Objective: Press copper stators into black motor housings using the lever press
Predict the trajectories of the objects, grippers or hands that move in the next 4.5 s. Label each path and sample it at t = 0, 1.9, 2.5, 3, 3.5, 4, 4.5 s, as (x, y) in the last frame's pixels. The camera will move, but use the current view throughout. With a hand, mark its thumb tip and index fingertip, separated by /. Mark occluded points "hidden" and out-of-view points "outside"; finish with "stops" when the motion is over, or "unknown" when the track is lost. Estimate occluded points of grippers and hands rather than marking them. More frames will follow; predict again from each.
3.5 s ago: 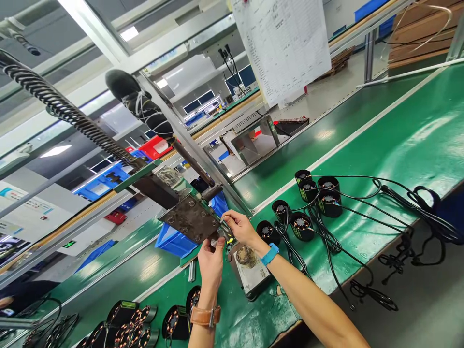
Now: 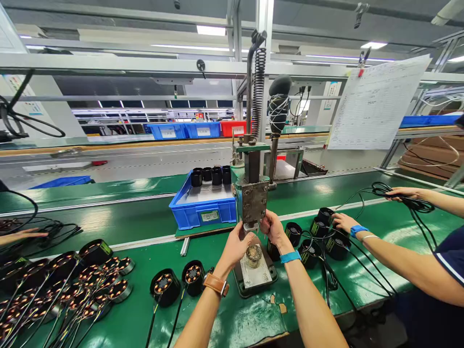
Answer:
small white stick: hidden hidden (252, 244) (228, 240) (235, 225) (236, 225) hidden
left hand: (255, 233)/(253, 221) (230, 242)/(233, 239) (240, 222)/(243, 222) (228, 240)/(235, 236) (231, 221)/(241, 232) (233, 218)/(244, 228) (238, 222)/(246, 230)
right hand: (263, 206)/(265, 224) (231, 235)/(233, 247) (246, 251)/(244, 261) (224, 235)/(227, 244) (248, 233)/(250, 239) (269, 247)/(268, 251) (280, 262)/(277, 264)

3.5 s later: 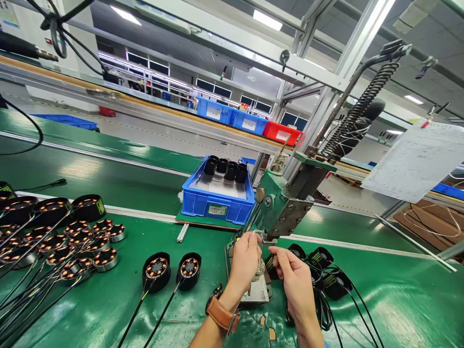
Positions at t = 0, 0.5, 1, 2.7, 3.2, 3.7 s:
small white stick: (259, 233) (260, 233) hidden (248, 171) (260, 184) hidden
left hand: (259, 229)/(261, 242) (262, 227)/(265, 240) (261, 231)/(267, 242) (253, 168)/(250, 168) (258, 194)/(264, 187) (190, 263)/(186, 247)
right hand: (277, 249)/(267, 252) (290, 269)/(279, 270) (292, 288)/(281, 285) unknown

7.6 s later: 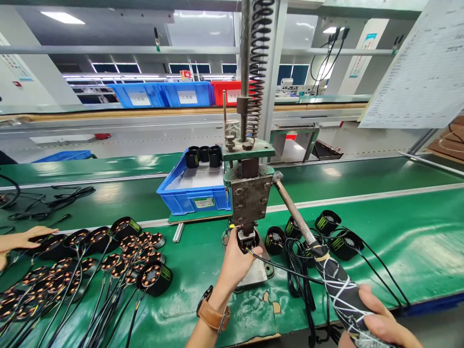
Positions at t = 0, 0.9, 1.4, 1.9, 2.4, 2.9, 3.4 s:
press lever with wrapped black grip: hidden hidden (338, 300) (427, 283) (305, 41) stops
black motor housing with stator and cable: (247, 241) (247, 241) (247, 240) (247, 242) (246, 261) (290, 265) (300, 256)
left hand: (259, 247)/(249, 229) (260, 248)/(248, 227) (260, 248)/(248, 229) (258, 249)/(245, 227) (259, 262)/(238, 242) (295, 272)/(281, 249) (304, 264)/(291, 244)

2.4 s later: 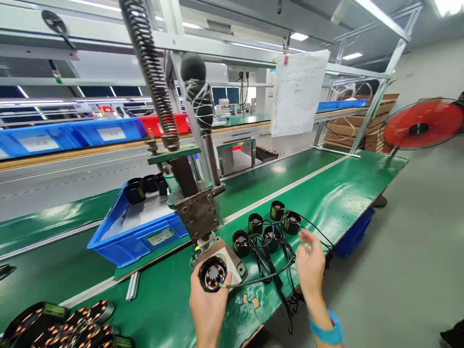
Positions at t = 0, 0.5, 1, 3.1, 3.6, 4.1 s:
black motor housing with stator and cable: (213, 274) (252, 260) (260, 249) hidden (281, 222) (281, 222)
black motor housing with stator and cable: outside outside outside outside outside (210, 267)
left hand: (228, 270)/(206, 261) (261, 263)/(248, 250) (268, 253)/(256, 241) outside outside outside
right hand: (293, 243)/(293, 229) (275, 260)/(278, 252) (286, 247)/(291, 228) unknown

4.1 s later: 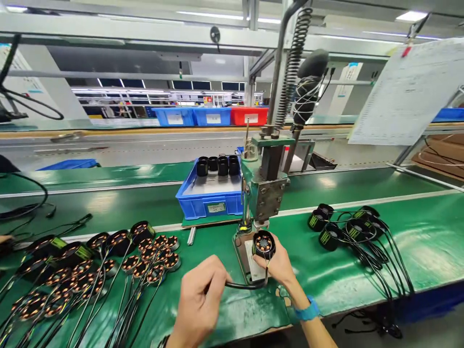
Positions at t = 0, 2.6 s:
press lever with wrapped black grip: (307, 92) (351, 257)
left hand: (224, 273)/(228, 293) (275, 243)/(260, 228)
right hand: (256, 258)/(262, 234) (352, 270)/(357, 251)

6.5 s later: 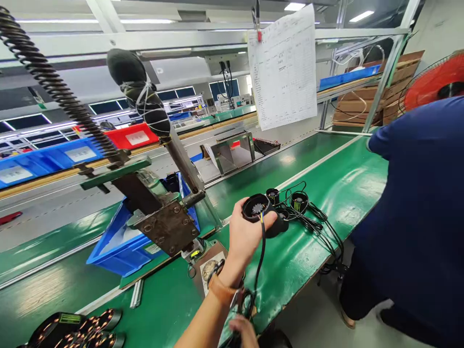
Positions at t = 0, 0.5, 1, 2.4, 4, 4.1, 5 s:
black motor housing with stator and cable: (256, 210) (259, 223) (260, 228) stops
bare copper stator with cable: hidden hidden outside (159, 295) (163, 287) stops
black motor housing with stator and cable: hidden hidden hidden (40, 347) (201, 306) (198, 286) (204, 268)
left hand: (272, 214)/(253, 201) (269, 227)/(254, 216) outside unknown

